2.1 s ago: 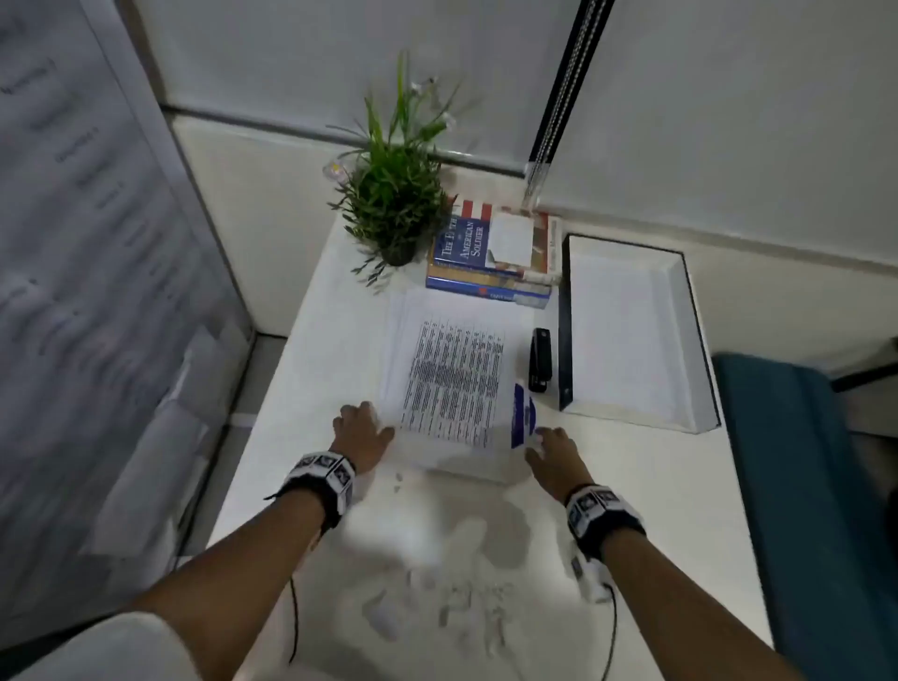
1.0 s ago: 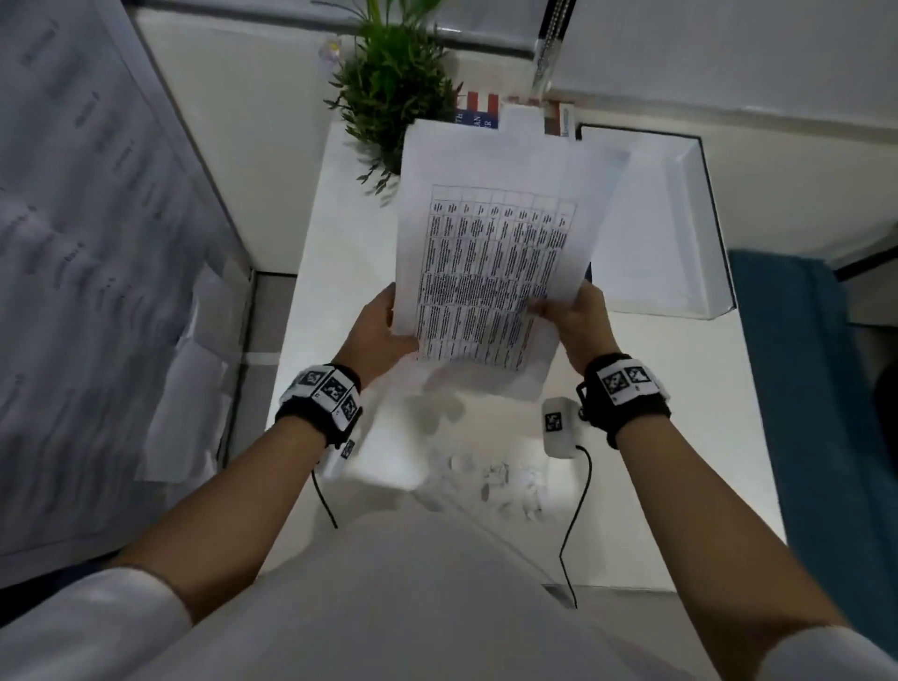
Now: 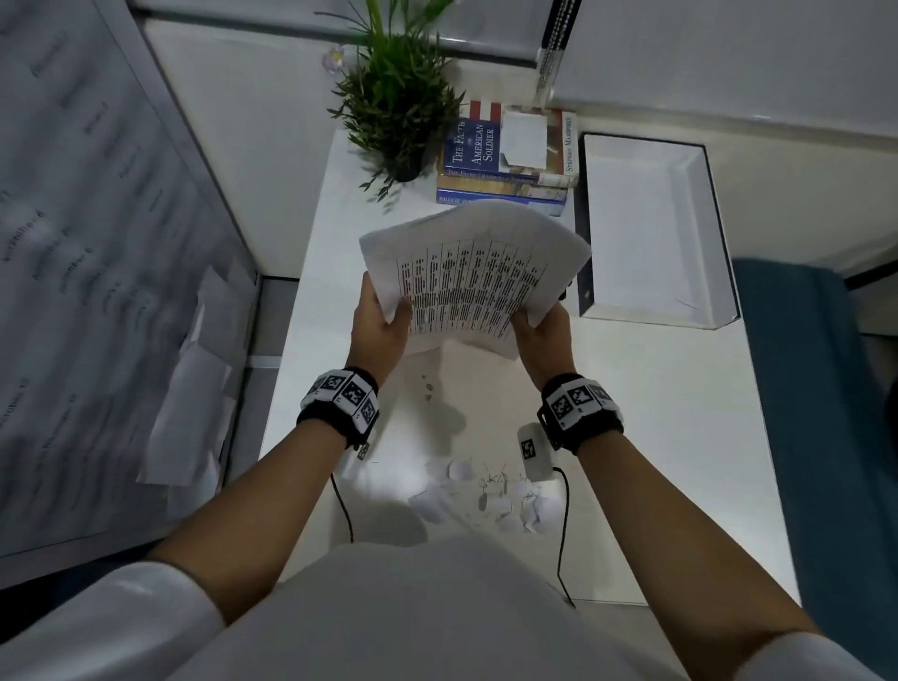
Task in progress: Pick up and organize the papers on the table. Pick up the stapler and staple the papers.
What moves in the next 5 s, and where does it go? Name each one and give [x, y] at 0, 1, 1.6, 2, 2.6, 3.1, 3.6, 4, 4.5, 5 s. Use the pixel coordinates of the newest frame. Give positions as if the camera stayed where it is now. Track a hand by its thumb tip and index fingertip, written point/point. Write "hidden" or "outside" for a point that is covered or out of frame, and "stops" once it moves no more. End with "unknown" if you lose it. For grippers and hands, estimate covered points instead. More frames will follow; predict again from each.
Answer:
stack of printed papers: [471, 275] [454, 330] [454, 343] [449, 345] [449, 347] [454, 348] [459, 353] [458, 353] [461, 338] [450, 334]
black stapler: [559, 266] [559, 266] [559, 266] [556, 253] [508, 222] [418, 201] [416, 205] [421, 198] [491, 209] [554, 233]
left hand: [402, 299]/[391, 270] [403, 280]/[389, 273] [397, 281]/[378, 268] [398, 278]/[396, 233] [395, 275]/[388, 246] [395, 268]/[398, 251] [397, 268]/[402, 265] [405, 264]/[408, 270] [394, 268]/[401, 271] [406, 298]/[401, 288]
right hand: [516, 313]/[512, 302] [512, 343]/[498, 317] [509, 328]/[521, 321] [547, 265]/[571, 250] [491, 239]/[512, 200] [404, 184]/[411, 186] [401, 185]/[406, 195] [407, 187]/[410, 198] [480, 194]/[506, 188] [556, 231]/[564, 232]

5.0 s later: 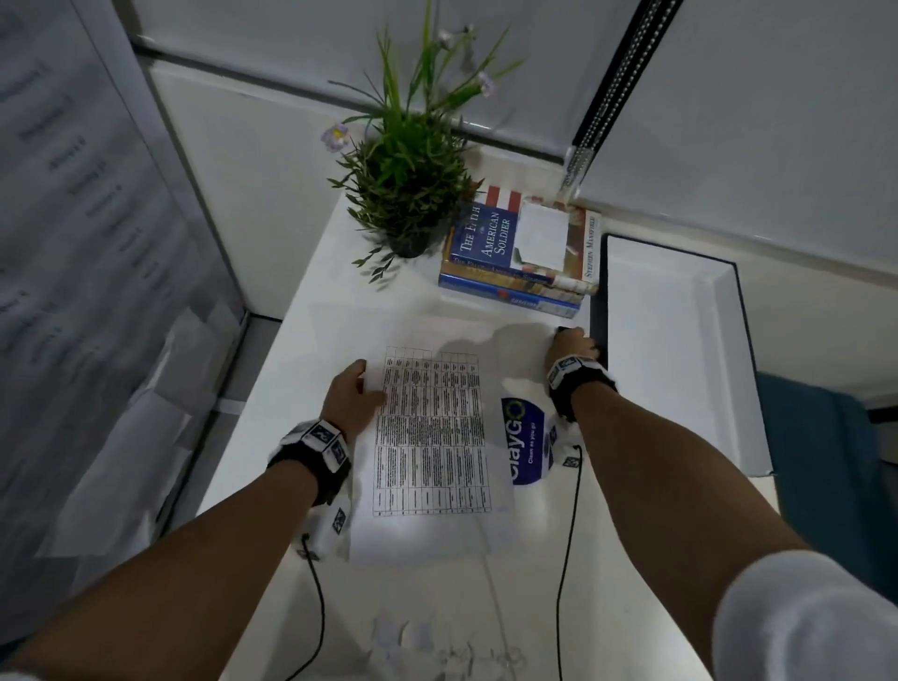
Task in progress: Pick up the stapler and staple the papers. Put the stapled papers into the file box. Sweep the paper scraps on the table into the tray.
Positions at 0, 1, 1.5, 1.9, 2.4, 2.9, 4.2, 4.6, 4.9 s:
stack of printed papers: [432, 435] [598, 336] [668, 340] [653, 346] [672, 354] [669, 389] stops
black stapler: [564, 340] [560, 357] [558, 365] stops
left hand: [385, 397]/[381, 383] [541, 421]/[534, 392] [644, 390]/[616, 354] [632, 389]/[611, 361] [675, 436]/[676, 409] unknown
right hand: [566, 340]/[575, 340] [661, 448]/[669, 429] [763, 400]/[761, 383] unknown

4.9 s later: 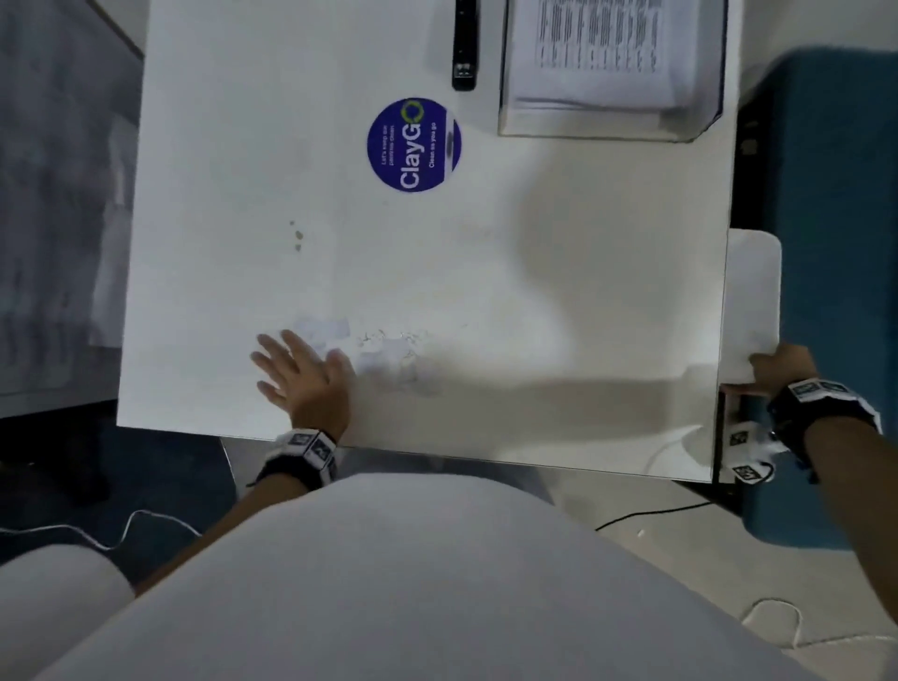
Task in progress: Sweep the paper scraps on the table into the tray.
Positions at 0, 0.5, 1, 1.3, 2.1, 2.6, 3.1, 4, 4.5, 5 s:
white paper scraps: [372, 352] [393, 326] [456, 332] [500, 301] [513, 294] [518, 308] [528, 308] [534, 301] [533, 313] [534, 304]
white plastic tray: [751, 309] [752, 280] [744, 284] [741, 285] [741, 283] [742, 268] [742, 276] [750, 271] stops
left hand: [334, 351]/[291, 338] [441, 341]/[387, 327] [525, 314]/[477, 286] [488, 311]/[451, 267] [556, 301]/[521, 264] [373, 381]/[334, 377] [528, 351]/[485, 314] [556, 336]/[499, 308] [434, 422]/[378, 411] [554, 349]/[497, 320]
right hand: [753, 363]/[765, 363] [742, 337]/[762, 341] [752, 341]/[748, 336] [743, 341]/[742, 340] [753, 339]/[748, 326] [747, 318]/[757, 311] [748, 329]/[753, 325] [756, 320]/[763, 318] [723, 302]/[738, 325] [744, 321]/[752, 322]

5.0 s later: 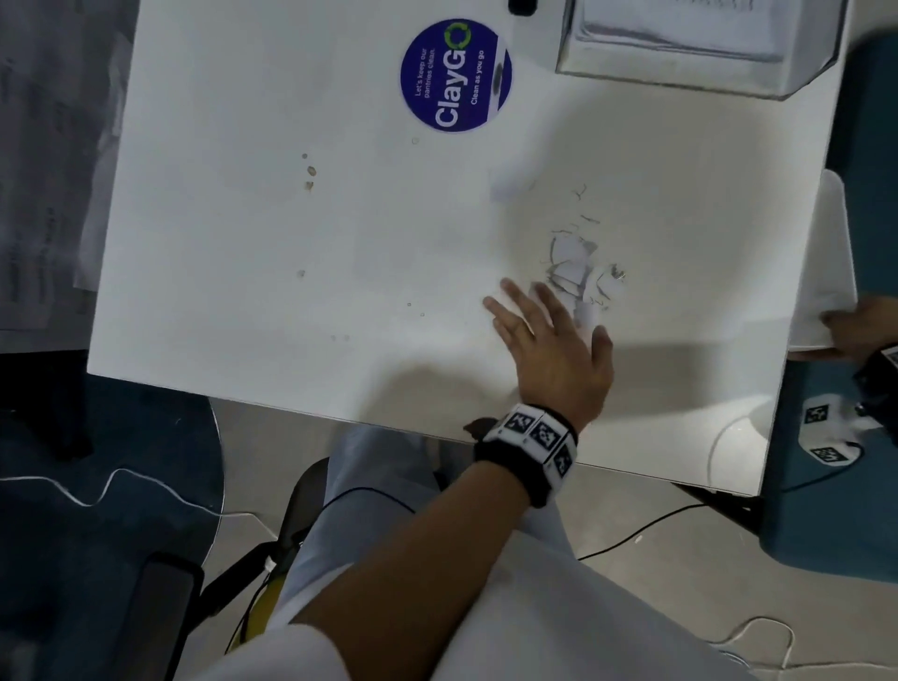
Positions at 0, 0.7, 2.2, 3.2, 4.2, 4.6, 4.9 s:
white paper scraps: [581, 277] [584, 276] [659, 271] [664, 271] [659, 280] [653, 282] [675, 268]
white plastic tray: [825, 264] [822, 273] [822, 278] [827, 277] [826, 288] [816, 292] [807, 306]
left hand: [599, 330]/[534, 293] [588, 315]/[529, 273] [637, 243]/[650, 231] [626, 282]/[594, 225] [602, 372]/[595, 313] [485, 374]/[523, 392] [560, 318]/[595, 336]
right hand: [810, 322]/[819, 324] [828, 333]/[815, 316] [836, 338]/[834, 323] [860, 334]/[844, 322] [842, 346]/[832, 337] [828, 348]/[812, 333] [823, 360]/[806, 347]

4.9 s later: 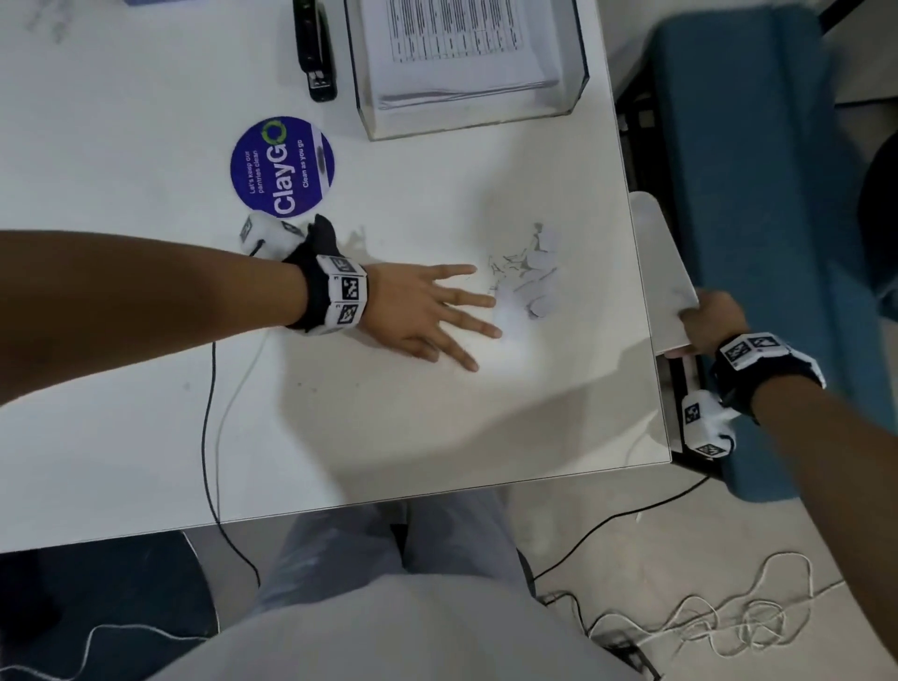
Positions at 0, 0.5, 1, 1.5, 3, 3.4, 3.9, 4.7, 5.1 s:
white paper scraps: [525, 281] [538, 272] [547, 268] [571, 251] [596, 224] hidden hidden [578, 295] [596, 288]
white plastic tray: [662, 274] [660, 270] [659, 255] [660, 255] [656, 251] [654, 229] [653, 252] stops
left hand: [441, 355]/[479, 361] [413, 267]/[411, 210] [567, 311]/[512, 281] [593, 293]/[545, 255] [634, 257]/[579, 218] [693, 309]/[691, 263] [575, 267]/[525, 232] [522, 333]/[478, 286] [644, 329]/[582, 285]
right hand: [689, 318]/[675, 308] [690, 315]/[679, 305] [700, 300]/[685, 290] [706, 304]/[700, 285] [700, 298]/[679, 283] [694, 297]/[672, 277] [701, 295]/[675, 277] [699, 291]/[678, 275] [702, 292]/[680, 270]

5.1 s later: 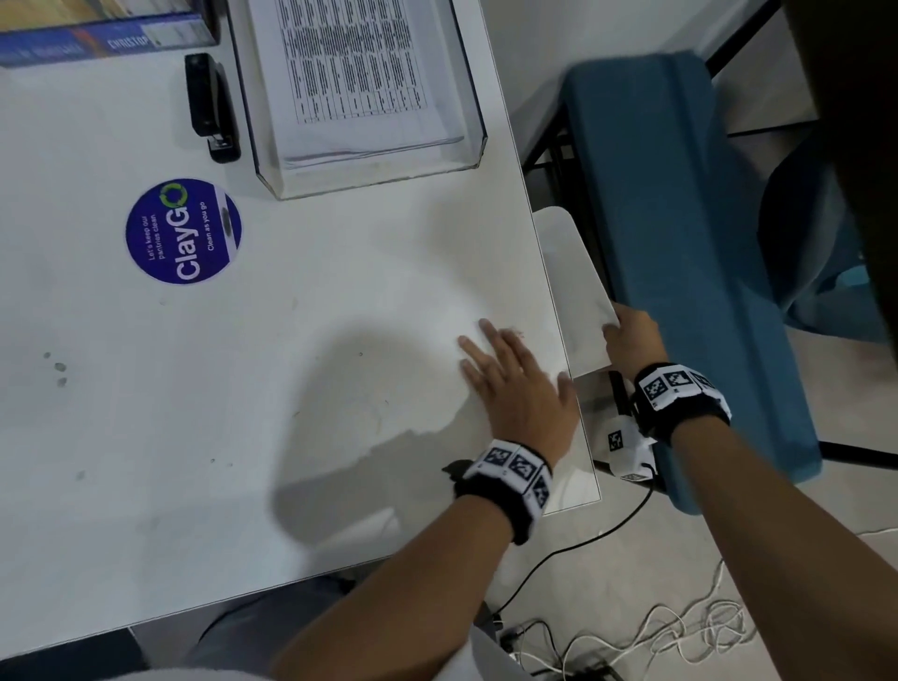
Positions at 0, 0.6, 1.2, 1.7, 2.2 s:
white plastic tray: [575, 289] [571, 271] [569, 291] stops
left hand: [562, 373]/[502, 332] [602, 357]/[611, 334] [364, 468]/[406, 487] [508, 342]/[543, 349] [541, 333]/[553, 331]

